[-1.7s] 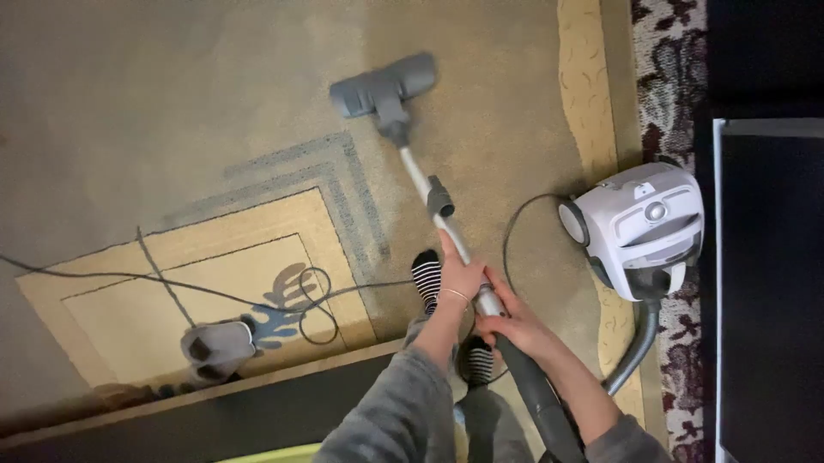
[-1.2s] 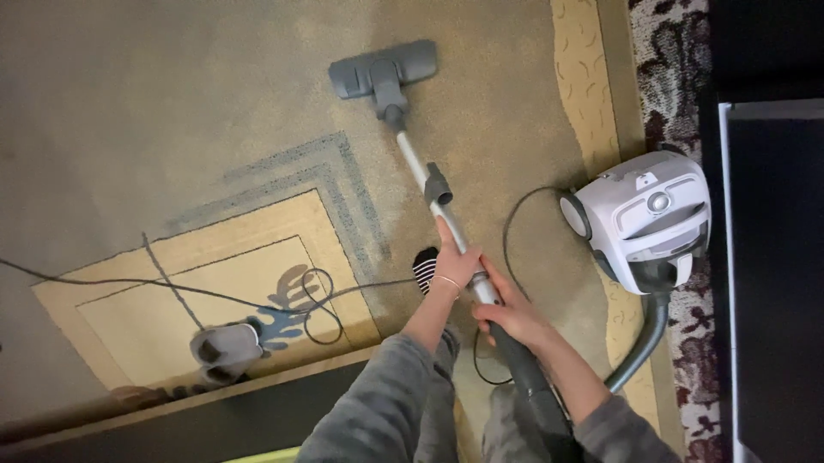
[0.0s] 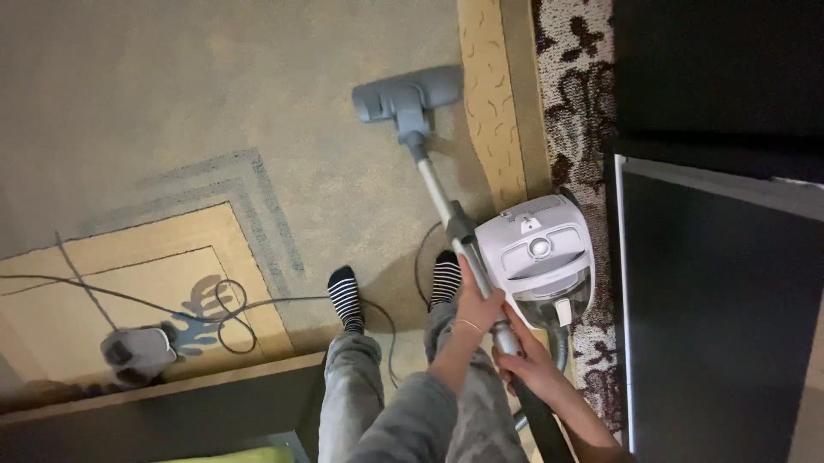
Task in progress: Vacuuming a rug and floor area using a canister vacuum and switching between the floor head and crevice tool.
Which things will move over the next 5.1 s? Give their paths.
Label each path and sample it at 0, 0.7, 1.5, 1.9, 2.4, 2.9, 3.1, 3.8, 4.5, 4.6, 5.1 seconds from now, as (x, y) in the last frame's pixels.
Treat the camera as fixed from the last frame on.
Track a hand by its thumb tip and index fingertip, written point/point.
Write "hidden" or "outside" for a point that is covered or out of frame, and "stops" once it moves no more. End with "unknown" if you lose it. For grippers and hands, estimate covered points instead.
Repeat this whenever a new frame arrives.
vacuum wand with grey floor head: (458, 226) (456, 180) (436, 42) (443, 112) (413, 10) (388, 8) (393, 19) outside outside outside outside
left hand: (498, 289)/(457, 254) (495, 246)/(460, 228) (465, 122)/(453, 123) (480, 196)/(474, 209) (439, 96)/(443, 123) (419, 102)/(427, 128) (426, 103)/(430, 133) outside outside outside outside
right hand: (495, 359)/(504, 301) (495, 307)/(503, 254) (428, 172)/(452, 117) (424, 239)/(462, 196) (407, 142)/(446, 95) (388, 148)/(424, 104) (396, 140)/(429, 98) outside outside outside outside

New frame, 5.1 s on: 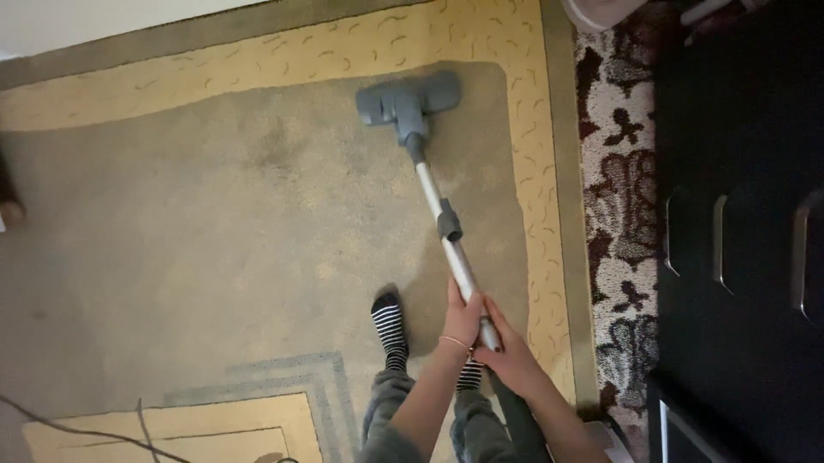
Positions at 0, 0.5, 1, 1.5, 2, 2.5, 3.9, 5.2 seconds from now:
vacuum wand with grey floor head: (448, 223) (403, 110) (367, 137) (324, 139) (305, 130) (295, 313) (151, 308) (249, 349)
left hand: (479, 295)/(471, 279) (435, 164)/(419, 153) (400, 192)/(381, 175) (360, 194)/(336, 179) (347, 180)/(332, 170) (347, 361)/(326, 349) (197, 231)/(223, 234) (314, 324)/(343, 329)
right hand: (476, 352)/(485, 295) (386, 217)/(419, 176) (379, 251)/(402, 208) (334, 252)/(364, 209) (315, 236)/(345, 198) (312, 432)/(334, 368) (117, 241)/(169, 212) (286, 381)/(275, 346)

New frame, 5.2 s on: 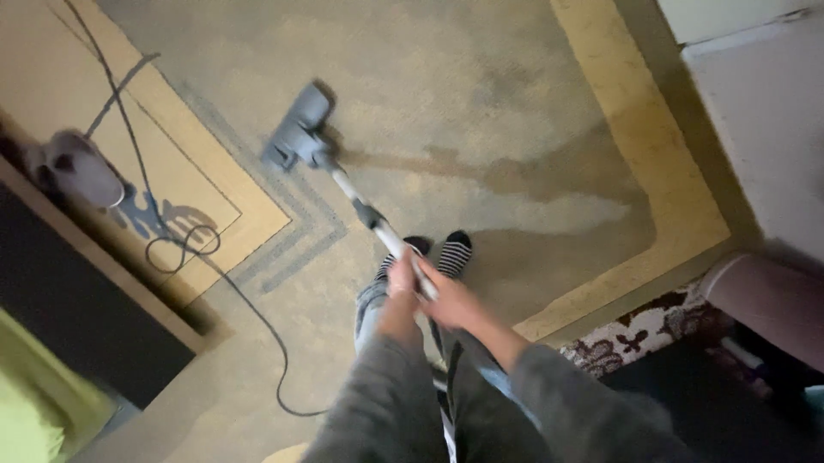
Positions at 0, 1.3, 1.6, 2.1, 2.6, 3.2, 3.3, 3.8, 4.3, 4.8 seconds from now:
vacuum wand with grey floor head: (367, 215) (387, 218) (365, 184) (348, 136) (335, 113) (355, 128) (367, 132) (356, 108) (386, 58) outside
left hand: (411, 248)/(410, 262) (432, 286)/(421, 280) (410, 253)/(396, 251) (390, 186)/(375, 190) (390, 170)/(367, 162) (406, 193)/(397, 196) (411, 198)/(404, 204) (400, 170)/(391, 174) (334, 157)/(339, 163) (374, 117)/(377, 121)
right hand: (413, 304)/(416, 263) (402, 334)/(417, 278) (380, 302)/(402, 255) (376, 244)/(389, 197) (357, 220)/(377, 178) (372, 240)/(397, 202) (385, 241)/(404, 201) (380, 215)/(401, 175) (396, 178)/(425, 139) (438, 65)/(461, 30)

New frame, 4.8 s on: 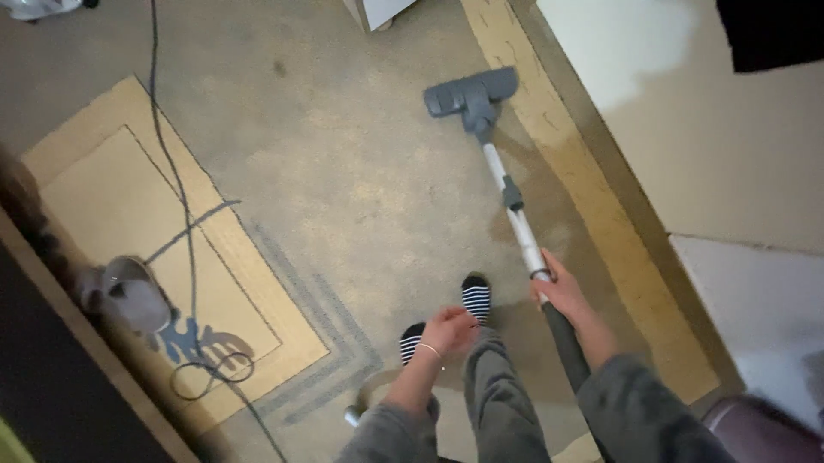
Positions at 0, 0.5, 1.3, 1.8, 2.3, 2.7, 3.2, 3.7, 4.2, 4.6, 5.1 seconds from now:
vacuum wand with grey floor head: (512, 197) (522, 66) (571, 154) (494, 228) (396, 246) (322, 205) (240, 179) (304, 226) (248, 180) (310, 207) (289, 162)
left hand: (472, 317)/(467, 312) (559, 179)/(540, 175) (627, 251)/(607, 246) (543, 269)/(534, 279) (450, 271)/(455, 277) (380, 238)/(379, 244) (293, 207)/(279, 210) (347, 259)/(328, 258) (296, 207)/(288, 212) (366, 235)/(341, 235) (331, 191)/(318, 197)
right hand: (528, 286)/(539, 254) (540, 136)/(549, 111) (607, 236)/(614, 236) (569, 315)/(557, 270) (481, 334)/(459, 280) (378, 278)/(374, 241) (279, 258)/(292, 219) (353, 313)/(358, 268) (277, 248)/(297, 211) (355, 277)/(368, 244) (344, 231)/(354, 203)

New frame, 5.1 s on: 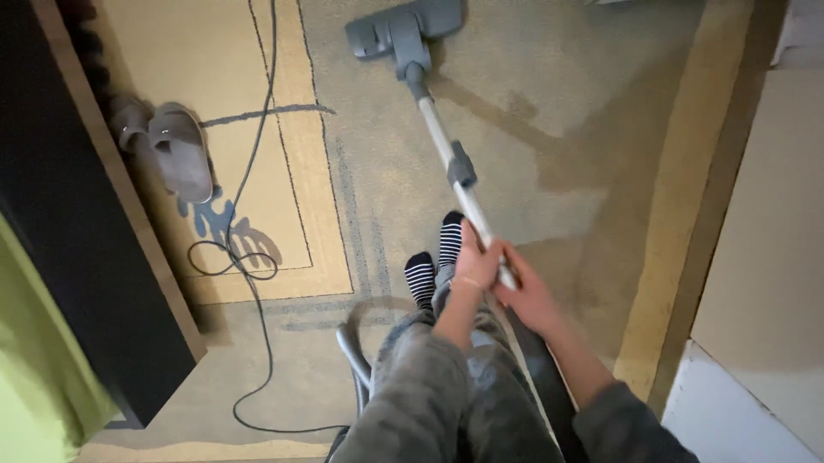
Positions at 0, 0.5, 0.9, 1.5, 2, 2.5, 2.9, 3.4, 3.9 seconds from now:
vacuum wand with grey floor head: (460, 167) (447, 108) (481, 176) (458, 98) (432, 35) (452, 91) (426, 6) (248, 32) (443, 68)
left hand: (500, 241)/(468, 219) (494, 178)/(452, 154) (531, 244)/(486, 217) (498, 166)/(459, 140) (468, 106)/(435, 94) (474, 178)/(452, 151) (465, 107)/(445, 111) (326, 116)/(321, 128) (497, 157)/(464, 150)
right hand: (489, 283)/(503, 248) (480, 226)/(494, 186) (515, 293)/(527, 259) (479, 222)/(498, 188) (447, 178)/(470, 145) (450, 215)/(465, 182) (424, 144)/(456, 110) (306, 130)/(309, 89) (478, 186)/(489, 149)

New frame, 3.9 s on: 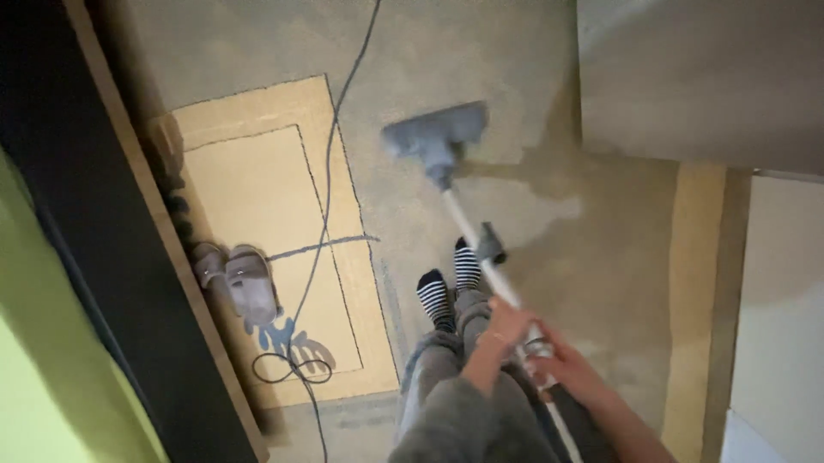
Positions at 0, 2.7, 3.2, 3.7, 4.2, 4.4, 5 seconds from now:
vacuum wand with grey floor head: (487, 247) (430, 230) (478, 189) (469, 164) (466, 99) (478, 138) (446, 68)
left hand: (539, 315)/(507, 300) (465, 289)/(457, 286) (510, 258)/(487, 242) (504, 228)/(476, 211) (501, 166)/(466, 150) (511, 207)/(479, 189) (472, 146)/(447, 121)
right hand: (532, 361)/(534, 320) (492, 353)/(493, 343) (509, 312)/(519, 265) (502, 286)/(508, 234) (497, 219)/(501, 175) (508, 254)/(513, 214) (459, 186)/(475, 158)

